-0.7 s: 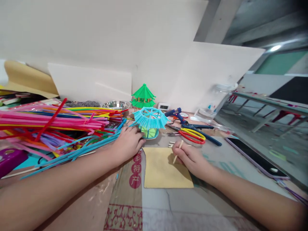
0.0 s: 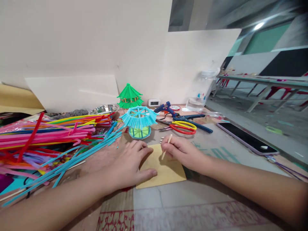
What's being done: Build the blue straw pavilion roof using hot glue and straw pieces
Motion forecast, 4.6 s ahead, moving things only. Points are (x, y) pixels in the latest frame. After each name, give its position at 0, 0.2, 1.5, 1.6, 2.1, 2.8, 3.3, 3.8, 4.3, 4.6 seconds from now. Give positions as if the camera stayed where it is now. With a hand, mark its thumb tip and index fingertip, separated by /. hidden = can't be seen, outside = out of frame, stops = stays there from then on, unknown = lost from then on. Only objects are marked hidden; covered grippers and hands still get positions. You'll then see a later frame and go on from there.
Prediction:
short wooden stick: (167, 148) (164, 152) (166, 144) (167, 146) (163, 150) (159, 152) (163, 147) (170, 136) stops
left hand: (156, 173)/(153, 153) (156, 172)/(154, 153) (155, 173)/(153, 152) (155, 172)/(154, 151) (152, 159)/(153, 158) (154, 161)/(154, 161) (155, 162)/(153, 166) (153, 169)/(159, 163) stops
right hand: (162, 145)/(165, 154) (160, 152)/(163, 160) (162, 146)/(166, 152) (162, 143)/(166, 149) (169, 136)/(166, 143) (163, 140)/(164, 145) (161, 146)/(159, 151) (171, 132)/(171, 134) (172, 131)/(170, 133) (177, 146)/(176, 146)

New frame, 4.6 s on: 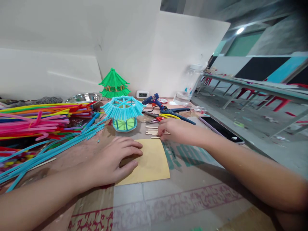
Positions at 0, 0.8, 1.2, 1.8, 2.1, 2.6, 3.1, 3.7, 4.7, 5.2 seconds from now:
short wooden stick: (159, 137) (149, 135) (150, 143) (151, 137) (150, 148) (149, 156) (148, 140) (148, 141) (151, 135) (144, 142)
left hand: (137, 162)/(144, 156) (136, 162)/(144, 156) (137, 161)/(144, 156) (138, 164)/(144, 156) (139, 173)/(142, 153) (139, 172)/(142, 155) (139, 171)/(142, 153) (139, 171)/(143, 153) (139, 171)/(143, 139) (137, 153)/(137, 156)
right hand: (163, 138)/(161, 138) (148, 135)/(147, 138) (145, 145)/(143, 153) (148, 136)/(143, 135) (146, 144)/(146, 158) (143, 153)/(146, 165) (143, 147)/(147, 155) (142, 150)/(145, 158) (145, 136)/(147, 144) (145, 137)/(144, 138)

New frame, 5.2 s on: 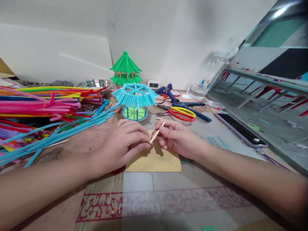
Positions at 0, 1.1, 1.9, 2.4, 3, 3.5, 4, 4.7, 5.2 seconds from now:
short wooden stick: (157, 133) (158, 133) (158, 136) (158, 134) (157, 137) (157, 136) (157, 134) (159, 146) (158, 136)
left hand: (149, 144)/(149, 147) (148, 144)/(148, 143) (147, 139)/(142, 147) (147, 145)/(150, 147) (144, 146)/(145, 149) (151, 152)/(149, 151) (150, 142)/(151, 144) (150, 157)/(151, 142) (149, 157)/(151, 142)
right hand: (160, 128)/(158, 129) (160, 131)/(160, 131) (160, 131)/(160, 132) (161, 129)/(160, 131) (160, 132)/(159, 133) (159, 131)/(158, 133) (159, 129)/(155, 134) (155, 146)/(157, 151) (154, 141)/(156, 145)

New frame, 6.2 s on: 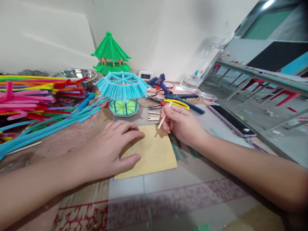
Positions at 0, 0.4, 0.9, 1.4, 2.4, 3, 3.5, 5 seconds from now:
short wooden stick: (165, 116) (160, 120) (159, 121) (160, 123) (164, 154) (161, 161) (164, 123) (162, 139)
left hand: (139, 157)/(144, 138) (139, 154)/(151, 145) (140, 156)/(148, 147) (142, 165)/(148, 147) (137, 157)/(147, 148) (137, 157)/(147, 148) (137, 156)/(147, 148) (138, 156)/(144, 143)
right hand: (163, 105)/(163, 116) (156, 110)/(158, 122) (156, 112)/(157, 123) (157, 115)/(159, 127) (154, 163)/(161, 172) (153, 166)/(161, 173) (164, 112)/(164, 120) (154, 150)/(156, 155)

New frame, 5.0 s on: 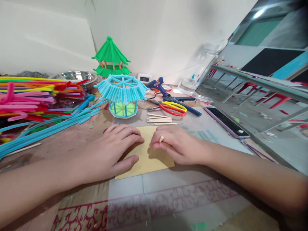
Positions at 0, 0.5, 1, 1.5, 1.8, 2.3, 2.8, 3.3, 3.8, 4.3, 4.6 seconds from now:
short wooden stick: (161, 140) (164, 118) (165, 118) (169, 102) (156, 107) (156, 109) (154, 111) (151, 112) stops
right hand: (154, 151)/(155, 156) (164, 110)/(162, 118) (165, 109)/(165, 115) (172, 104)/(164, 105) (161, 110)/(158, 108) (160, 111)/(157, 110) (162, 109)/(158, 108) (161, 118)/(160, 121) stops

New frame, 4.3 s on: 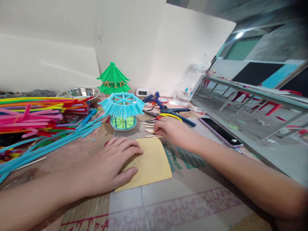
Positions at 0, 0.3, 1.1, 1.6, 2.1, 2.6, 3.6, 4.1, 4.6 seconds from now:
short wooden stick: (159, 137) (162, 141) (158, 128) hidden (156, 145) (151, 141) (152, 142) (153, 140) (160, 134)
left hand: (137, 167)/(142, 155) (136, 168)/(142, 155) (137, 168)/(143, 154) (136, 169)/(142, 156) (137, 169)/(144, 155) (140, 175)/(143, 151) stops
right hand: (157, 131)/(157, 133) (158, 132)/(158, 133) (153, 130)/(153, 129) (162, 139)/(154, 138) (152, 140)/(151, 148) (147, 147)/(148, 152) (149, 145)/(149, 150) (150, 145)/(152, 150) (157, 126)/(157, 134)

